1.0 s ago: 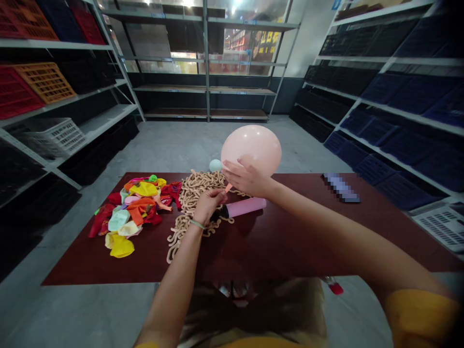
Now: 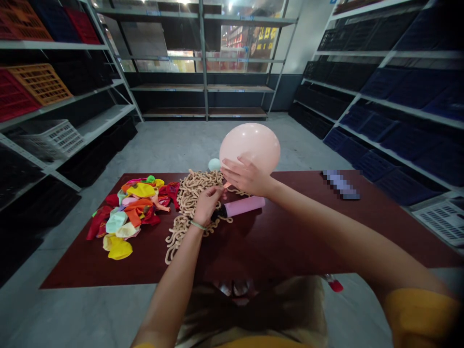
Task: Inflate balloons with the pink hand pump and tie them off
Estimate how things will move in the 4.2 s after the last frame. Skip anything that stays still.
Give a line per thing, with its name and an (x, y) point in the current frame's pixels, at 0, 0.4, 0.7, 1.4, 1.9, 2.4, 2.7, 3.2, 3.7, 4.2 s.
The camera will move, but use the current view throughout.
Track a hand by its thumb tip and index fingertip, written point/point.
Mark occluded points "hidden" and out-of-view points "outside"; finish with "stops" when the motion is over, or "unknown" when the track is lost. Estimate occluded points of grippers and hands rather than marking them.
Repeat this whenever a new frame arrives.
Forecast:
peach balloon: (250, 150) (222, 152) (220, 154) (231, 161) (236, 164) (238, 163) (231, 161) (218, 157) (215, 151) (207, 153)
short beige cord: hidden hidden hidden (246, 183) (223, 146) (213, 177) (218, 178) (224, 182) (223, 182) (219, 182)
left hand: (225, 189)/(226, 193) (214, 185)/(217, 190) (215, 185)/(217, 189) (218, 186)/(220, 190) (220, 187)/(222, 192) (216, 185)/(215, 185) stops
right hand: (232, 182)/(219, 177) (246, 180)/(233, 179) (241, 191)/(242, 194) (249, 172)/(245, 173) (226, 114)/(228, 117) (219, 163)/(216, 168) (228, 168)/(223, 169) (234, 176)/(233, 180) (229, 177)/(224, 178) (222, 173)/(220, 176)

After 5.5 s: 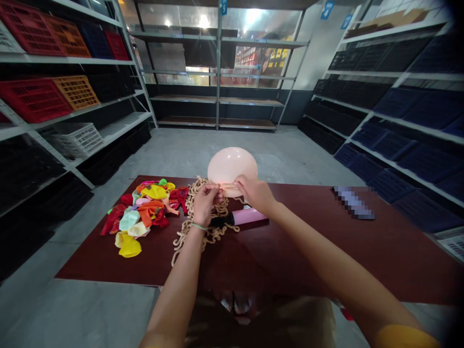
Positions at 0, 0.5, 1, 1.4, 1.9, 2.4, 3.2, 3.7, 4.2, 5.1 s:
peach balloon: (233, 169) (238, 176) (243, 182) (257, 182) (261, 181) (250, 181) (239, 175) (244, 177) (236, 172) (241, 174)
short beige cord: (227, 187) (227, 187) (230, 188) (229, 189) (220, 194) (225, 193) (229, 193) (228, 193) (224, 197) (233, 197)
left hand: (219, 186)/(216, 189) (228, 192)/(224, 187) (232, 195)/(235, 197) (235, 193)/(236, 201) (233, 196)/(233, 209) (229, 192)/(235, 202) (234, 194)/(232, 198) (238, 198)/(235, 199) (226, 194)/(224, 195) (233, 200)/(232, 199)
right hand: (236, 183)/(236, 186) (227, 173)/(225, 176) unknown

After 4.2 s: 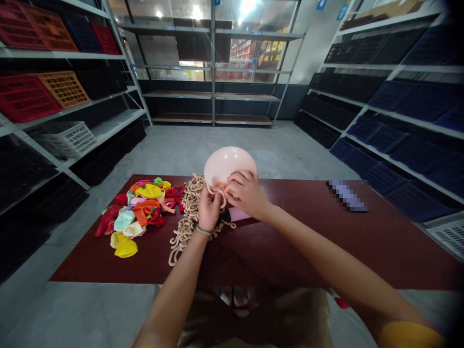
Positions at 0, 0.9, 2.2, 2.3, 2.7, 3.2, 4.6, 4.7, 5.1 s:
peach balloon: (231, 169) (236, 171) (246, 172) (245, 172) (237, 157) (252, 150) hidden hidden hidden
short beige cord: (220, 194) (229, 194) (238, 194) (240, 195) (237, 189) (247, 139) hidden hidden hidden
red Hello Kitty balloon: hidden hidden hidden hidden hidden hidden (175, 198) (173, 197) (201, 179)
left hand: (222, 191)/(219, 192) (229, 196)/(227, 196) (234, 195)/(233, 197) (234, 196)/(232, 197) (237, 191)/(234, 192) (237, 183)/(232, 172) (185, 206)/(181, 210) (182, 201)/(180, 206) (188, 179)/(193, 177)
right hand: (226, 192)/(228, 194) (239, 195)/(239, 197) (253, 197)/(251, 198) (252, 197)/(250, 199) (253, 196)/(248, 186) (261, 192)/(256, 184) (228, 217)/(222, 214) (228, 219)/(222, 211) (249, 210)/(244, 199)

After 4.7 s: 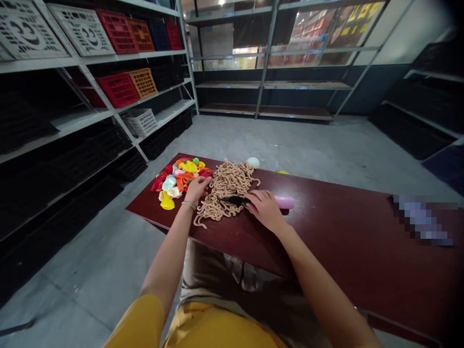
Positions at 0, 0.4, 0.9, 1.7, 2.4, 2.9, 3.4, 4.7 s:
pink hand pump: (264, 202) (264, 196) (271, 189) (267, 190) (253, 190) (266, 194) (271, 191) (263, 190)
red Hello Kitty balloon: (205, 174) (230, 162) (223, 169) (227, 170) (215, 174) (205, 169) (196, 164) (214, 160)
left hand: (212, 178)/(209, 183) (219, 160)/(224, 158) (230, 168)/(232, 166) (240, 169)/(242, 171) (223, 167)/(232, 171) unknown
right hand: (249, 203)/(245, 195) (272, 202)/(270, 191) (278, 197)/(280, 182) (273, 198)/(276, 184) (259, 201)/(260, 187) (275, 201)/(277, 191) (281, 198)/(284, 188) (270, 200)/(272, 191)

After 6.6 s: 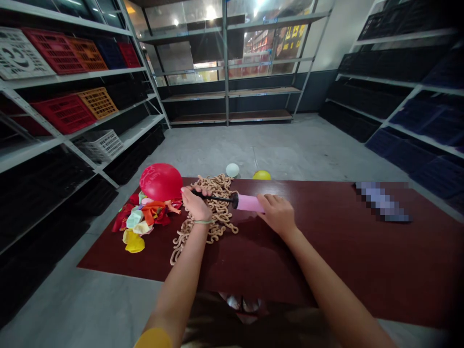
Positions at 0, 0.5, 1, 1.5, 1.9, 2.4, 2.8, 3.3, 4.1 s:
red Hello Kitty balloon: (161, 183) (180, 176) (160, 185) (152, 186) (167, 181) (137, 191) (179, 175) (159, 186) (156, 187)
left hand: (185, 186)/(192, 189) (200, 186)/(208, 191) (188, 188)/(194, 191) (177, 187)/(184, 191) (194, 191)/(202, 193) (172, 192)/(179, 193) (203, 190)/(210, 194) (186, 189)/(192, 190) (188, 192)/(194, 194)
right hand: (258, 209)/(258, 196) (250, 213)/(250, 201) (253, 214)/(255, 203) (267, 207)/(268, 196) (250, 216)/(251, 204) (263, 209)/(263, 197) (249, 217)/(248, 202) (261, 209)/(259, 197) (258, 210)/(257, 198)

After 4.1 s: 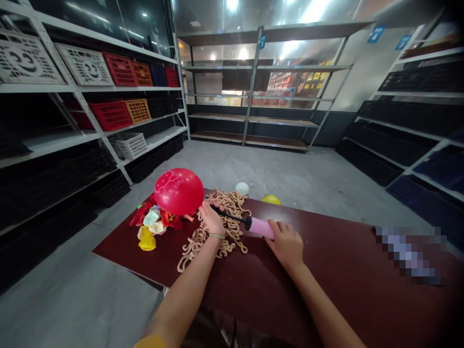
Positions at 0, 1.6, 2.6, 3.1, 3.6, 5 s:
pink hand pump: (258, 226) (249, 224) (261, 222) (250, 223) (267, 224) (269, 223)
red Hello Kitty balloon: (179, 191) (185, 192) (192, 179) (189, 185) (171, 191) (177, 184)
left hand: (205, 202)/(210, 205) (214, 202)/(221, 207) (217, 198)/(223, 203) (218, 201)/(225, 206) (207, 198)/(212, 202) (210, 195)/(215, 200)
right hand: (270, 233)/(270, 221) (267, 234)/(265, 220) (277, 232)/(273, 218) (265, 235)/(262, 219) (283, 232)/(282, 221) (286, 230)/(283, 219)

